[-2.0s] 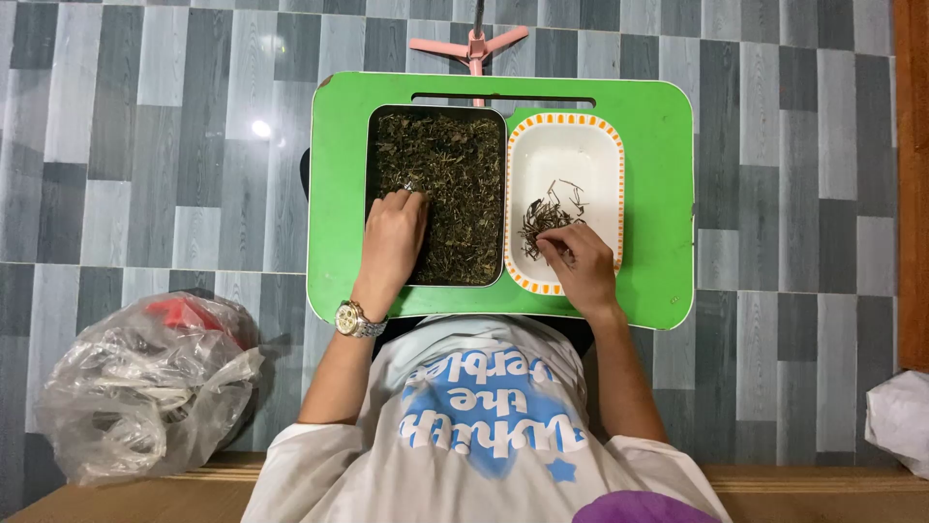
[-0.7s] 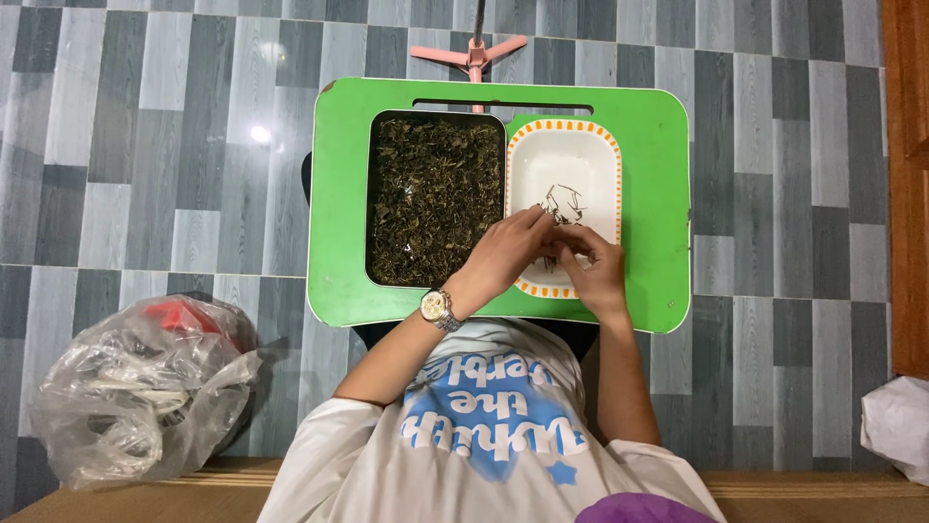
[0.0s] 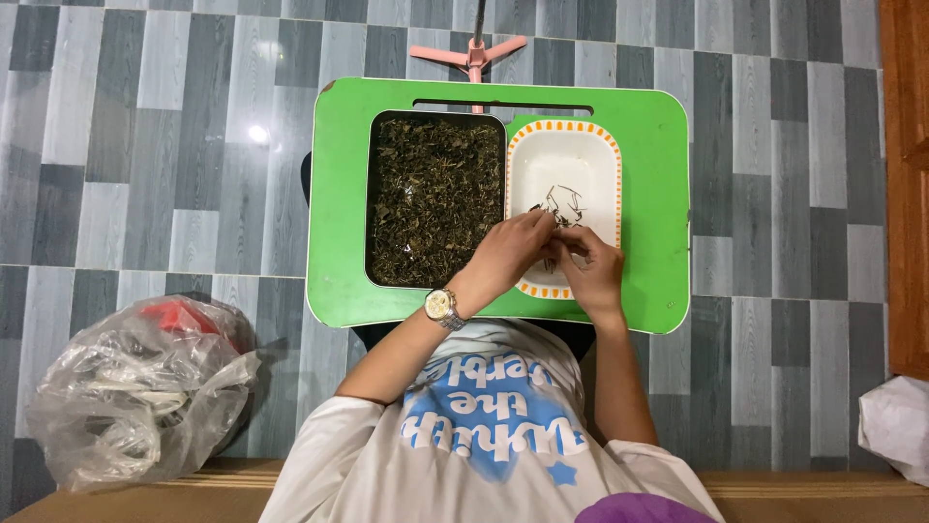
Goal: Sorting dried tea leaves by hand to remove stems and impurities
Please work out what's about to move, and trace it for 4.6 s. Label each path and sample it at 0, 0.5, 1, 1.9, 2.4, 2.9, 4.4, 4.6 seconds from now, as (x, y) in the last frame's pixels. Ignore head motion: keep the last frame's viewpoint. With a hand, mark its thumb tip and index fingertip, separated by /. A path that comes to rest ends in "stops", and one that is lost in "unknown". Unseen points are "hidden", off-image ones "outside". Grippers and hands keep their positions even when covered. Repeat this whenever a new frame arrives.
dried tea stem: hidden hidden hidden hidden hidden (454, 236) (550, 241) (548, 239)
left hand: (549, 251)/(551, 232) (433, 214)/(460, 165) (434, 197)/(440, 193) (449, 203)/(441, 197) (453, 224)/(445, 222) (453, 240)/(449, 237) (553, 254)/(547, 248) (552, 253)/(546, 246)
right hand: (558, 243)/(555, 234) (552, 240)/(548, 236) (545, 241)/(542, 237) (545, 243)/(543, 239) (543, 244)/(541, 238) (541, 245)/(541, 238) stops

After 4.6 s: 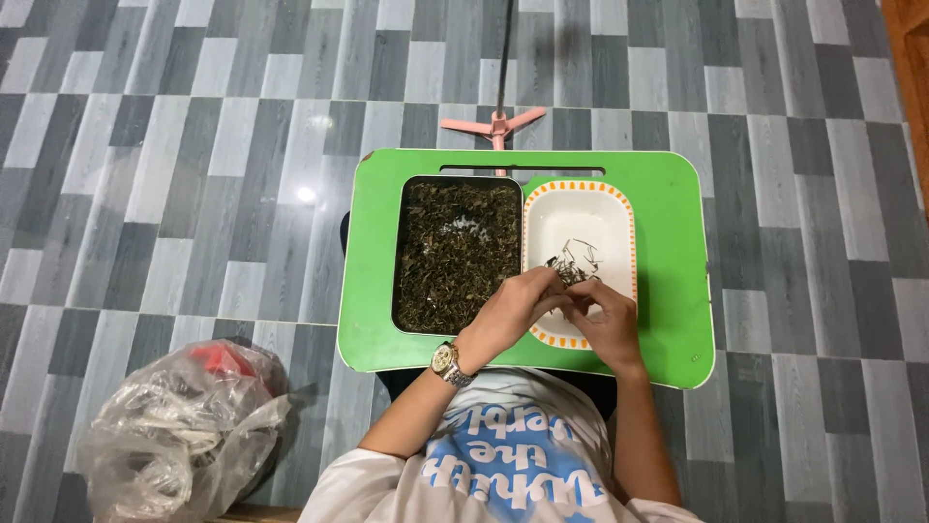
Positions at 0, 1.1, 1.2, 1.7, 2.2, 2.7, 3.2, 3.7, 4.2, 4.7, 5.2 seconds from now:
left hand: (567, 302)/(561, 295) (552, 298)/(546, 293) (548, 295)/(545, 292) (440, 273)/(443, 243) (442, 265)/(449, 253) (451, 260)/(451, 251) (452, 242)/(451, 230) (263, 135)/(263, 145) (227, 149)/(215, 138) (362, 154)/(369, 128) (444, 266)/(463, 252)

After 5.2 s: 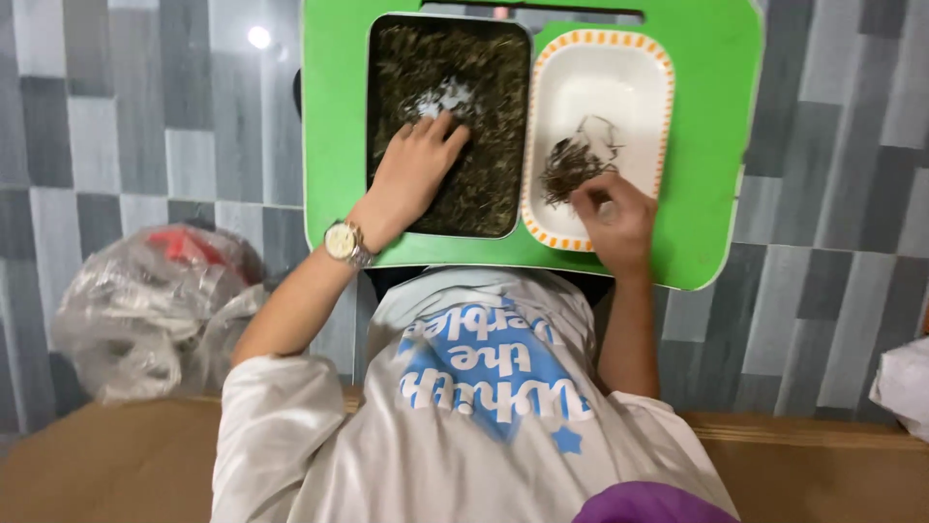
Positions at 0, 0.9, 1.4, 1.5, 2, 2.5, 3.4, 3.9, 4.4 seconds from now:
left hand: (436, 156)/(459, 138) (447, 75)/(451, 70) (428, 87)/(445, 77) (436, 96)/(443, 87) (500, 103)/(487, 104) (485, 98)/(486, 97) (465, 138)/(474, 131) (478, 154)/(479, 153) (526, 180)/(524, 179)

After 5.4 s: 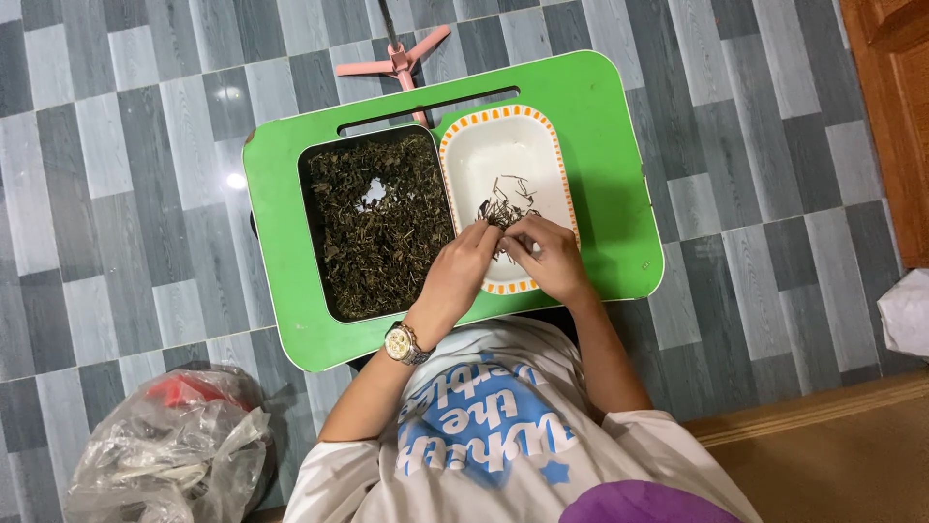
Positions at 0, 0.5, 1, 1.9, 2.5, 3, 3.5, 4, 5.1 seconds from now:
left hand: (490, 248)/(496, 249) (495, 242)/(492, 242) (437, 233)/(430, 231) (399, 236)/(382, 234) (402, 232)/(383, 242) (391, 232)/(390, 222) (373, 251)/(370, 236) (376, 246)/(381, 227) (389, 221)/(387, 217)

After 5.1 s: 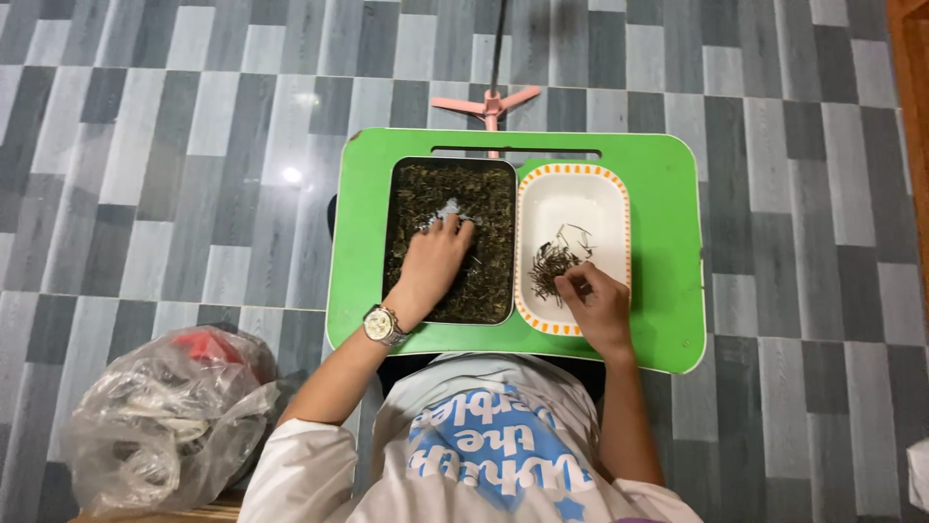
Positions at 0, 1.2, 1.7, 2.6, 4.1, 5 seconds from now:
left hand: (462, 240)/(461, 236) (461, 197)/(444, 199) (458, 204)/(464, 201) (441, 218)/(449, 209) (559, 283)/(559, 280) (533, 289)/(549, 277)
right hand: (556, 277)/(564, 284) (558, 277)/(563, 285) (560, 277)/(566, 285) (560, 278)/(565, 286) (567, 276)/(564, 284) (576, 266)/(572, 269)

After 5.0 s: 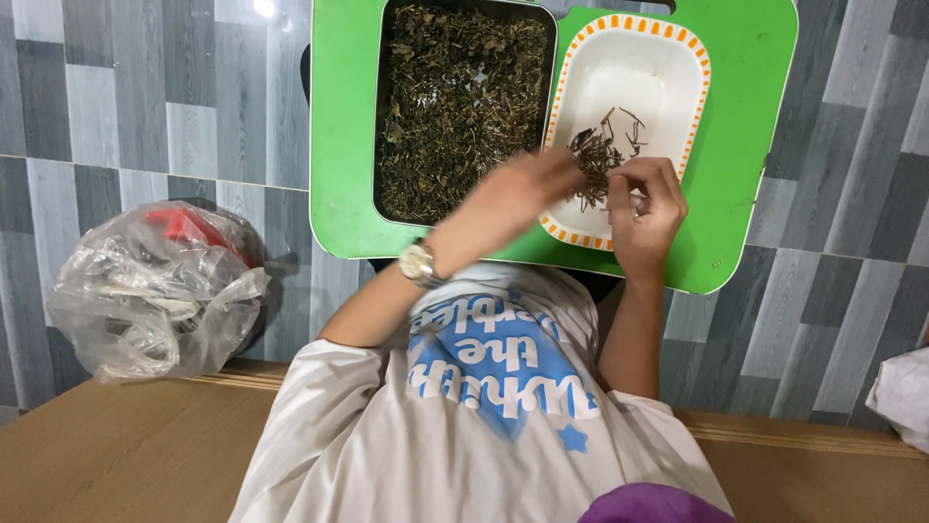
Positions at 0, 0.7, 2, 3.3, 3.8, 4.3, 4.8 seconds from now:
left hand: (559, 194)/(583, 181) (449, 120)/(457, 109) (454, 181)/(449, 181) (526, 188)/(499, 194) (436, 146)/(423, 142) (447, 142)/(432, 140) (491, 155)/(491, 153)
right hand: (619, 169)/(613, 171) (553, 214)/(554, 189) (475, 143)/(476, 136) (556, 142)/(580, 147) (495, 111)/(499, 102) (494, 117)/(500, 119) (505, 152)/(513, 152)

